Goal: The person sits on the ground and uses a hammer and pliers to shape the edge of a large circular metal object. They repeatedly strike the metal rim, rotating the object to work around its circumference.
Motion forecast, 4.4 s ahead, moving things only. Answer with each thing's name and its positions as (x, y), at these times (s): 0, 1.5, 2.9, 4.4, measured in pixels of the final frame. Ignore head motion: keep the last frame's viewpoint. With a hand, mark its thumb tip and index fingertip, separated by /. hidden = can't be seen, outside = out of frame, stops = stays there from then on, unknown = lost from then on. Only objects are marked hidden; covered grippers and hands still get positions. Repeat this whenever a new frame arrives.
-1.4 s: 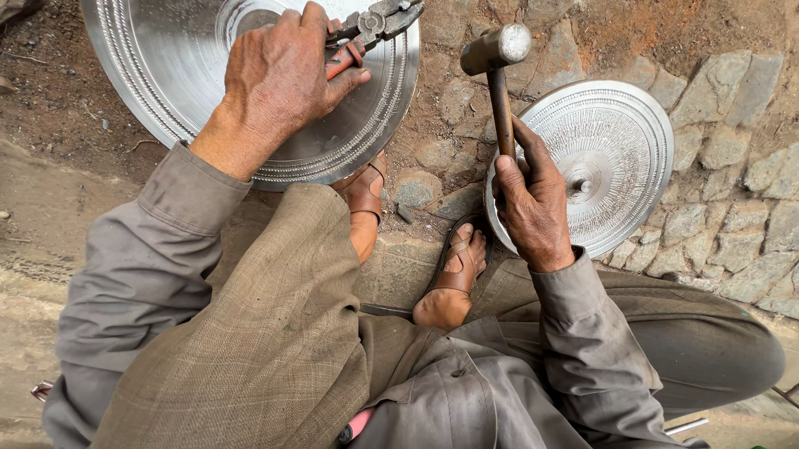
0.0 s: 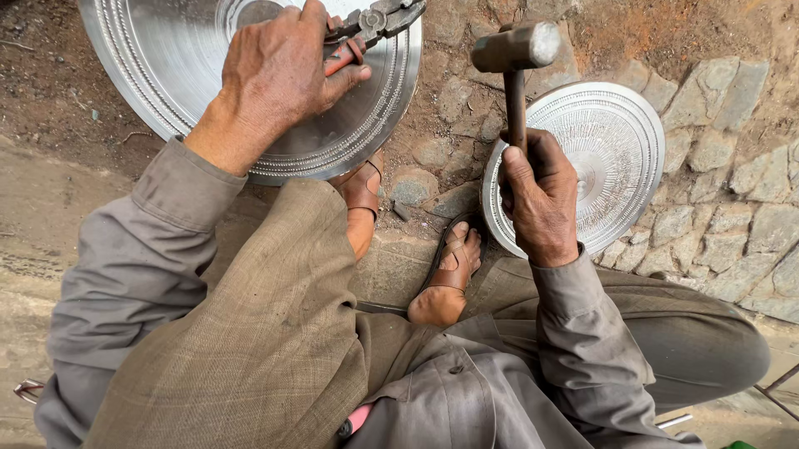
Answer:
small hammer with wooden handle: (514, 69) (504, 71) (503, 91) (527, 82)
right hand: (511, 149)/(504, 141) (503, 146)/(500, 145) (506, 165)/(511, 124) (530, 156)/(524, 122)

